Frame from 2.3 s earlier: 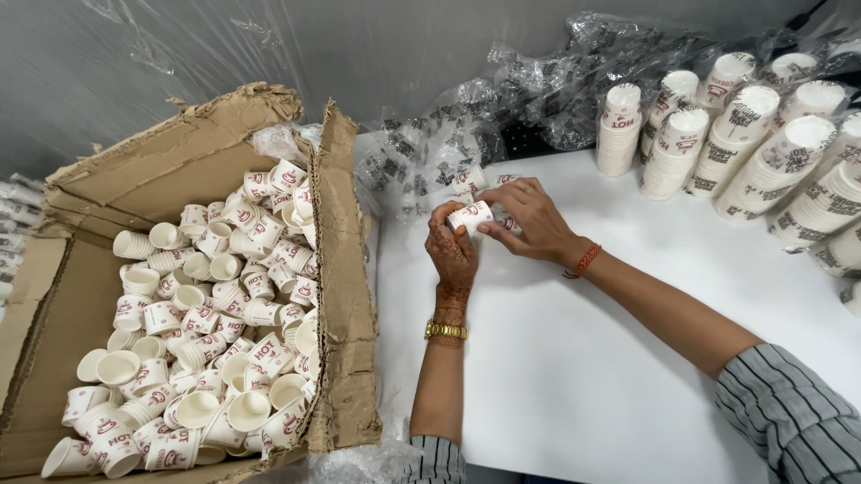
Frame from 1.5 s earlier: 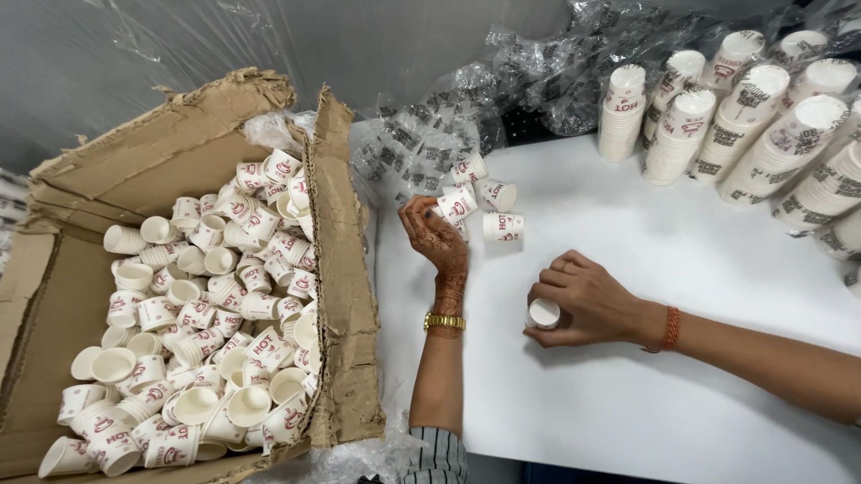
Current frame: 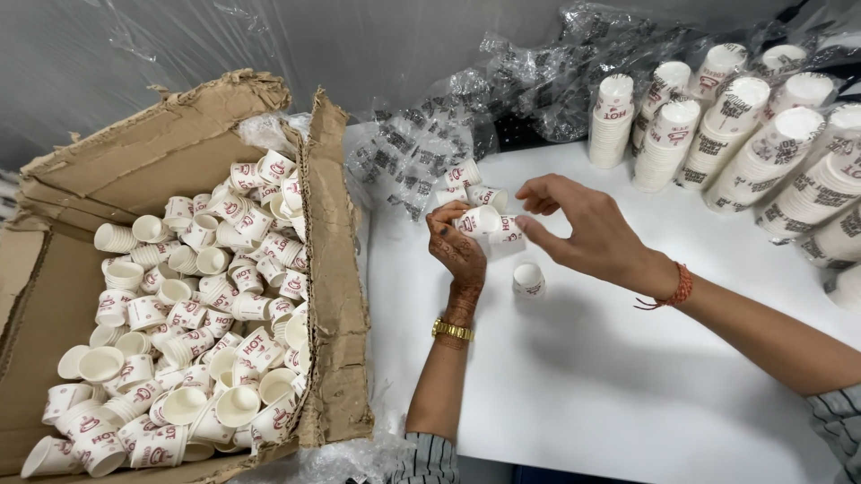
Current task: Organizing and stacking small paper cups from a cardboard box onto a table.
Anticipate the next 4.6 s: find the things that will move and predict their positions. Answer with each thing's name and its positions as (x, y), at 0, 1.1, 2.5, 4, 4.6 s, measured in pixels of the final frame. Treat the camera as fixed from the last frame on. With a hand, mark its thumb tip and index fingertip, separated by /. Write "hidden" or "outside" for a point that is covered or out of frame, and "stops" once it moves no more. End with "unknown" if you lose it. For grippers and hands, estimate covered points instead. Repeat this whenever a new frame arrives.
small white paper cup with red print: (478, 221) (513, 248) (531, 278) hidden hidden
small white paper cup with red print: (506, 231) (506, 231) (536, 181) (540, 205) (560, 260)
small white paper cup with red print: (454, 229) (454, 229) (470, 220) (551, 271) hidden
left hand: (443, 223)/(462, 215) (537, 251)/(513, 231) (463, 242)/(447, 231) (566, 294)/(545, 255) (563, 297)/(534, 244)
right hand: (520, 223)/(523, 195) (533, 298)/(534, 257) (536, 201)/(542, 164) (537, 226)/(538, 188) (560, 281)/(557, 241)

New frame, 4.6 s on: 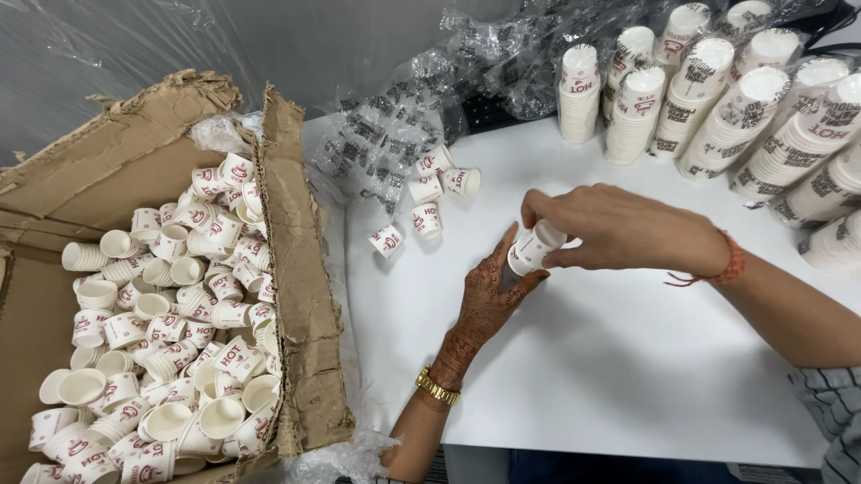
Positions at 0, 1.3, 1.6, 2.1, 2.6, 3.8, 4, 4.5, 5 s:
small white paper cup with red print: (461, 180) (530, 237) (553, 262) hidden hidden hidden hidden hidden hidden
small white paper cup with red print: (387, 241) (459, 234) (526, 256) (509, 246) (513, 248) hidden hidden hidden hidden
small white paper cup with red print: (426, 218) (426, 218) (426, 218) (426, 218) (419, 219) (509, 231) (510, 239) (504, 250) hidden
small white paper cup with red print: (433, 161) (433, 161) (433, 161) (433, 161) (432, 169) (524, 156) (504, 201) (494, 221) (498, 234)
left hand: (546, 277)/(514, 224) (476, 245)/(436, 222) (536, 267)/(513, 235) (520, 268)/(488, 223) (441, 231)/(406, 208) (525, 245)/(505, 215) (537, 257)/(477, 200) (537, 273)/(505, 230) (473, 238)/(448, 200)
right hand: (540, 264)/(535, 222) (534, 260)/(524, 229) (551, 288)/(550, 242) (537, 248)/(500, 223) (448, 181)/(428, 147) (521, 179)/(540, 141) (510, 220)/(516, 184) (500, 240)/(507, 209) (477, 187)/(457, 176)

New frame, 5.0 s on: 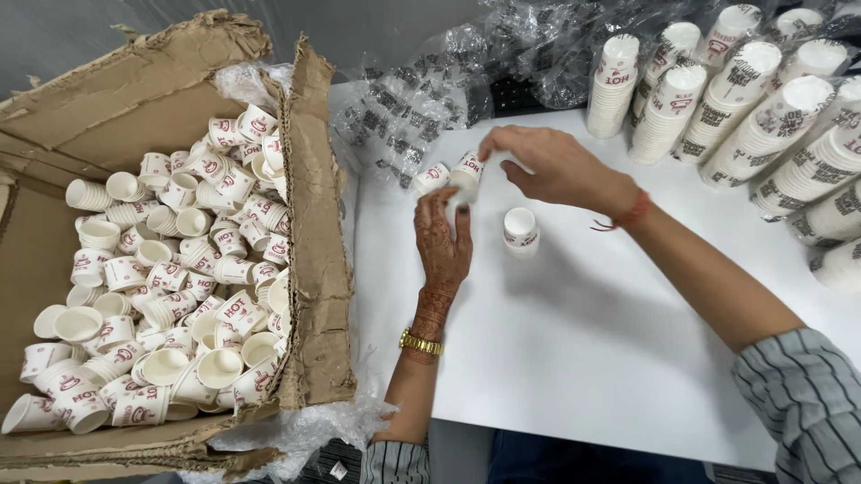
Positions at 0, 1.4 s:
small white paper cup with red print: (467, 169) (529, 150)
left hand: (491, 230)/(470, 189) (426, 203)/(405, 175)
right hand: (502, 178)/(484, 165) (529, 169)/(534, 118)

